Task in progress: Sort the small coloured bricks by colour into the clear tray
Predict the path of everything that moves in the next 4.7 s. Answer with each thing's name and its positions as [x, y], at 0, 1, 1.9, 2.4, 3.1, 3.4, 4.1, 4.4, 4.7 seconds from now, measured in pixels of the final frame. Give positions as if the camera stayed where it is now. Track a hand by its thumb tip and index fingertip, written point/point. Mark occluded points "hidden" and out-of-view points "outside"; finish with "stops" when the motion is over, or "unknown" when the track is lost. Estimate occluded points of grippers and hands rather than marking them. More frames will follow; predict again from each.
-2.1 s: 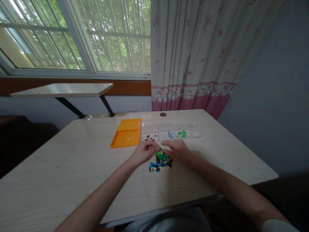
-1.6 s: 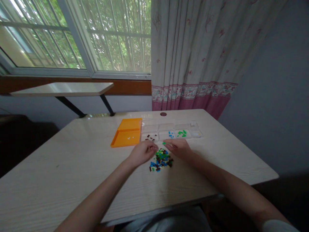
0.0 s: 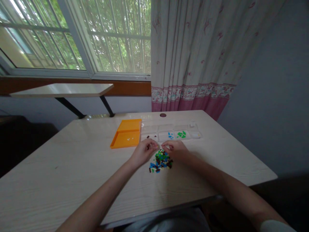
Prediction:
small white brick: [160, 146] [173, 138] [192, 130] hidden hidden hidden hidden hidden hidden
small white brick: hidden hidden hidden hidden hidden [161, 147] [151, 139] hidden hidden
left hand: [158, 147]/[157, 147] [148, 155]/[150, 156] [147, 160]/[150, 162] [149, 159]/[150, 162] [161, 152]/[160, 153] [160, 150]/[159, 151] [149, 139]/[149, 140] [130, 136]/[130, 137] [131, 138]/[132, 138]
right hand: [164, 147]/[163, 146] [173, 139]/[172, 139] [194, 131]/[194, 131] [187, 131]/[187, 131] [163, 152]/[161, 151] [166, 150]/[163, 150] [171, 154]/[170, 155] stops

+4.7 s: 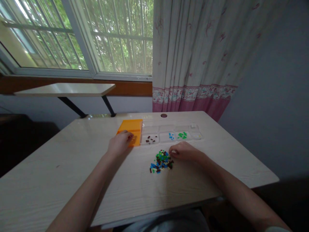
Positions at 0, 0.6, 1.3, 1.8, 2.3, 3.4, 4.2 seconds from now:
small white brick: hidden hidden [170, 141] [190, 131] hidden hidden hidden
left hand: [132, 138]/[133, 138] [162, 151]/[162, 153] [151, 158]/[153, 160] [153, 159]/[155, 161] [153, 160]/[155, 162] [160, 153]/[160, 155] [153, 156]/[157, 155]
right hand: [173, 153]/[170, 153] [166, 151]/[163, 151] [171, 143]/[169, 143] [191, 132]/[190, 132] [188, 132]/[188, 133] [163, 155]/[162, 154] [174, 140]/[171, 140]

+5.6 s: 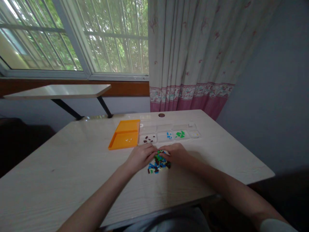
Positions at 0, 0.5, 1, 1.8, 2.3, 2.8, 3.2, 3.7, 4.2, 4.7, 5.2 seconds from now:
small green brick: [159, 151] [163, 146] [170, 138] [186, 132] hidden hidden hidden hidden hidden hidden hidden
small green brick: hidden hidden hidden hidden hidden hidden hidden [165, 145] [172, 137] [181, 132] hidden
left hand: [156, 153]/[157, 153] [155, 152]/[157, 150] [153, 156]/[152, 157] [152, 156]/[153, 157] [154, 153]/[154, 155] [158, 152]/[159, 152] [158, 152]/[158, 153] [154, 154]/[155, 155] [152, 157]/[154, 158] [152, 158]/[155, 159] [153, 153]/[155, 154]
right hand: [162, 154]/[160, 150] [165, 148]/[163, 146] [172, 140]/[170, 138] [188, 132]/[186, 130] [165, 150]/[163, 149] [161, 153]/[161, 152] [162, 153]/[162, 153] [166, 147]/[165, 146] [174, 138]/[172, 137] [183, 132]/[181, 131] [169, 145]/[166, 144]

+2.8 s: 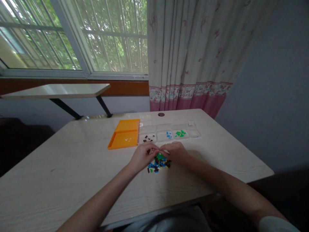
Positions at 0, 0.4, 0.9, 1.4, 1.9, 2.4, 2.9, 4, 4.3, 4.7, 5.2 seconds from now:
small green brick: hidden hidden [165, 144] [172, 136] [181, 131] hidden hidden hidden hidden hidden hidden
small green brick: hidden hidden hidden hidden hidden hidden [159, 149] [170, 136] [171, 135] [180, 130] hidden
left hand: [158, 151]/[159, 151] [158, 152]/[158, 152] [153, 153]/[154, 154] [152, 156]/[154, 157] [152, 157]/[155, 158] [153, 153]/[155, 153] [157, 151]/[159, 151] [154, 155]/[156, 156] [153, 156]/[156, 158] [152, 156]/[154, 158] [153, 151]/[155, 152]
right hand: [161, 152]/[161, 151] [161, 152]/[161, 152] [166, 146]/[165, 145] [173, 137]/[172, 136] [182, 132]/[181, 131] [168, 144]/[166, 143] [162, 151]/[161, 150] [172, 138]/[170, 136] [173, 137]/[171, 135] [181, 131]/[179, 129] [176, 136]/[174, 134]

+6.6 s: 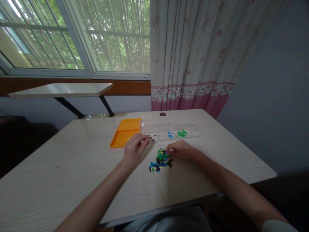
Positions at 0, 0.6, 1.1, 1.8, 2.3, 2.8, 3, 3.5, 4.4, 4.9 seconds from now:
small brown brick: [149, 138] [143, 136] stops
small blue brick: hidden hidden [163, 153] [167, 140] [172, 135] [160, 137] stops
left hand: [148, 140]/[149, 139] [140, 136]/[140, 137] [160, 155]/[161, 152] [156, 150]/[160, 149] [155, 151]/[157, 152] [154, 151]/[155, 151] [155, 150]/[156, 151] [158, 150]/[159, 149] [155, 152]/[157, 153] [156, 152]/[157, 154]
right hand: [169, 153]/[167, 152] [171, 150]/[170, 150] [167, 153]/[165, 152] [169, 142]/[168, 140] [174, 137]/[173, 134] [170, 135]/[169, 132] [167, 141]/[166, 140] [162, 150]/[161, 148] [177, 134]/[176, 133] [183, 132]/[181, 132]

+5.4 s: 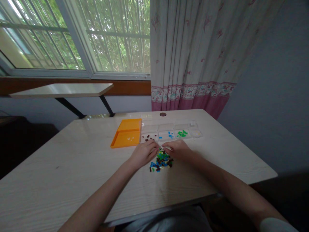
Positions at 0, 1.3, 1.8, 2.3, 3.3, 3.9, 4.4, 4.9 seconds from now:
small white brick: [161, 147] [173, 136] [188, 129] hidden hidden hidden hidden hidden
small brown brick: hidden hidden hidden hidden [156, 141] [144, 136] stops
left hand: [158, 149]/[158, 149] [157, 150]/[161, 150] [156, 150]/[156, 151] [160, 150]/[160, 151] [154, 143]/[156, 143] [142, 136]/[143, 136] [155, 148]/[157, 148] [160, 151]/[162, 150]
right hand: [165, 149]/[163, 146] [174, 137]/[172, 136] [190, 129]/[189, 129] [165, 150]/[163, 148] [167, 150]/[165, 148] [167, 152]/[165, 150] [169, 152]/[167, 151] [167, 149]/[165, 148]

